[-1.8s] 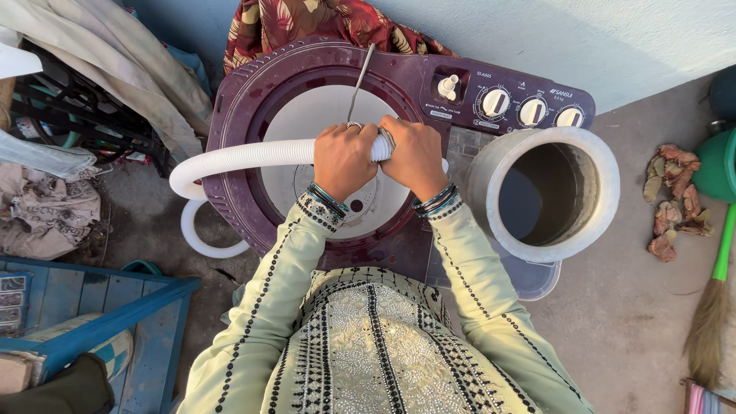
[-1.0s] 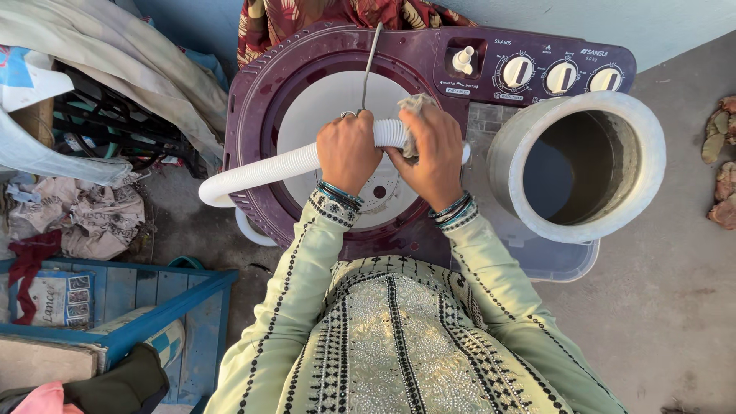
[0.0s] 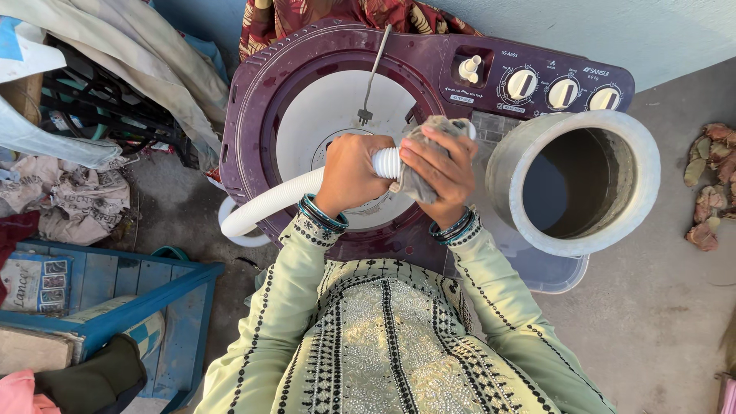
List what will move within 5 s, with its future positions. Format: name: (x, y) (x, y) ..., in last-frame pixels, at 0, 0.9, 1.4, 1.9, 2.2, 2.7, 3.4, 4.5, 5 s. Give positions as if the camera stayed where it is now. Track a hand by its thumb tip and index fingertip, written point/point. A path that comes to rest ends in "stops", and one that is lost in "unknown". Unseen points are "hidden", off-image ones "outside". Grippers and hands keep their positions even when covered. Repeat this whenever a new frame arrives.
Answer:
white corrugated hose: (297, 189) (294, 193) (295, 192) (299, 194) (301, 192) (305, 196) (306, 194) (307, 195) (317, 198)
beige cloth rag: (427, 159) (434, 169) (448, 145) (446, 135) (449, 126) (452, 128) (446, 128) (446, 128) (441, 138)
left hand: (399, 176)/(394, 160) (411, 189)/(388, 172) (415, 172)/(385, 155) (415, 171)/(387, 153) (420, 167)/(387, 156) (421, 168)/(389, 156) (418, 169)/(388, 152) (419, 167)/(385, 155) (419, 174)/(394, 154)
right hand: (391, 179)/(403, 153) (410, 185)/(422, 178) (440, 189)/(443, 169) (438, 214)/(435, 186) (427, 176)/(438, 159) (428, 163)/(443, 156) (430, 164)/(436, 156) (419, 162)/(430, 149) (421, 167)/(423, 156)

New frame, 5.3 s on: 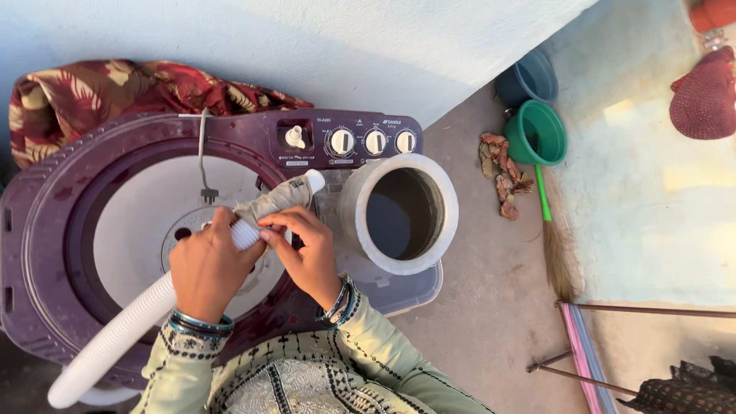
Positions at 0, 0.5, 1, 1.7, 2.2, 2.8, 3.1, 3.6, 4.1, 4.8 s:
white corrugated hose: (148, 306) (145, 305) (143, 300) (143, 307) (141, 310) (142, 313) (143, 311) (148, 313) (118, 328) (118, 331)
left hand: (266, 236)/(233, 222) (266, 249)/(239, 219) (265, 251)/(235, 223) (265, 245)/(245, 220) (259, 245)/(247, 223) (259, 244)/(245, 222) (258, 242)/(245, 220) (264, 241)/(249, 215) (265, 253)/(237, 216) (265, 249)/(233, 218)

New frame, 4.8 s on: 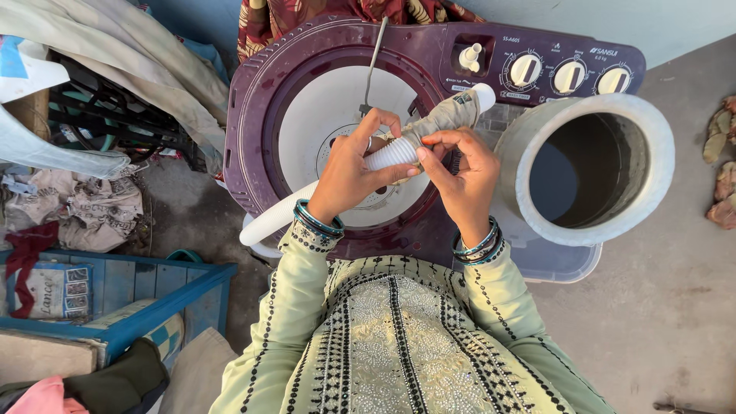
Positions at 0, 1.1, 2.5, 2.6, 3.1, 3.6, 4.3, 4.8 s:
beige cloth rag: (442, 120) (439, 128) (445, 144) (443, 143) (439, 155) (437, 163) (433, 164) (428, 164)
left hand: (419, 171)/(396, 131) (416, 175)/(401, 134) (417, 175)/(401, 137) (417, 176)/(401, 139) (417, 176)/(405, 141) (417, 183)/(408, 151) stops
right hand: (422, 150)/(430, 141) (423, 154)/(419, 149) (426, 163)/(426, 140) (428, 164)/(430, 143) (426, 166)/(428, 141) (424, 177)/(421, 145) stops

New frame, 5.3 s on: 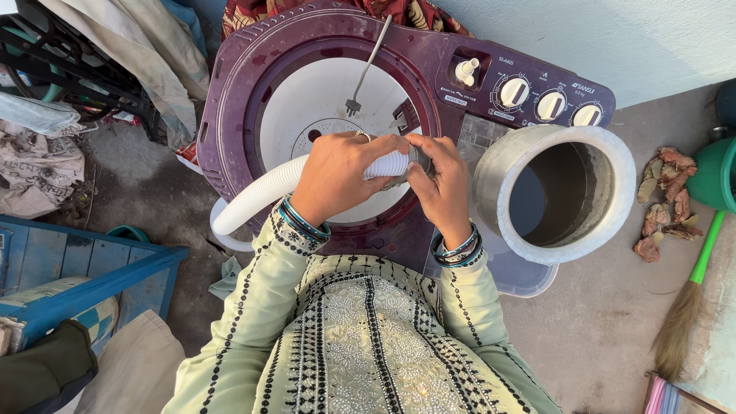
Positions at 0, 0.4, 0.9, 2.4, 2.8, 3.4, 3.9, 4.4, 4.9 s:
white corrugated hose: (282, 179) (286, 185) (276, 193) (277, 216) stops
beige cloth rag: (417, 160) (415, 175) (427, 161) (438, 128) (435, 129) (436, 132) stops
left hand: (399, 179)/(402, 145) (402, 185)/(409, 156) (404, 181)/(402, 140) (415, 166)/(392, 129) (416, 171)/(396, 130) (414, 169)/(396, 130) (415, 168)/(397, 130) (411, 169)/(392, 132) (409, 169)/(392, 134)
right hand: (409, 164)/(409, 139) (417, 151)/(408, 152) (413, 168)/(418, 140) (417, 163)/(428, 152) (428, 160)/(434, 152) (434, 157)/(437, 145) (420, 161)/(425, 150) (417, 160)/(422, 151) (418, 164)/(422, 159)

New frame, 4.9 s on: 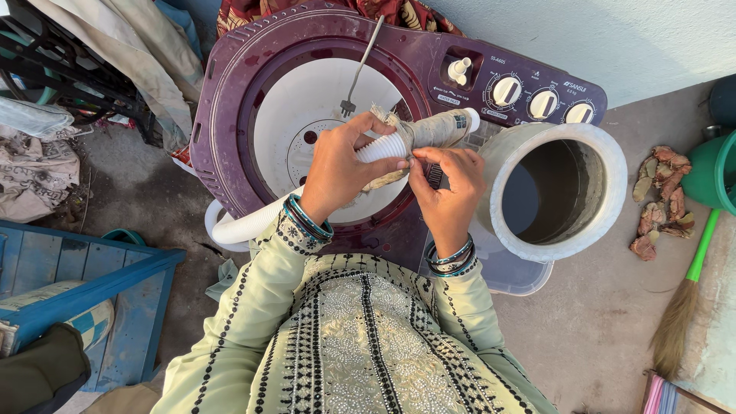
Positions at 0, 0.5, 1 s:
white corrugated hose: (275, 214) (275, 210) (280, 199)
beige cloth rag: (430, 131) (418, 140) (415, 152)
left hand: (406, 164)/(390, 130) (401, 176)/(393, 140) (401, 183)/(400, 152)
right hand: (415, 160)/(420, 154) (416, 166)/(423, 132) (413, 153)/(408, 138)

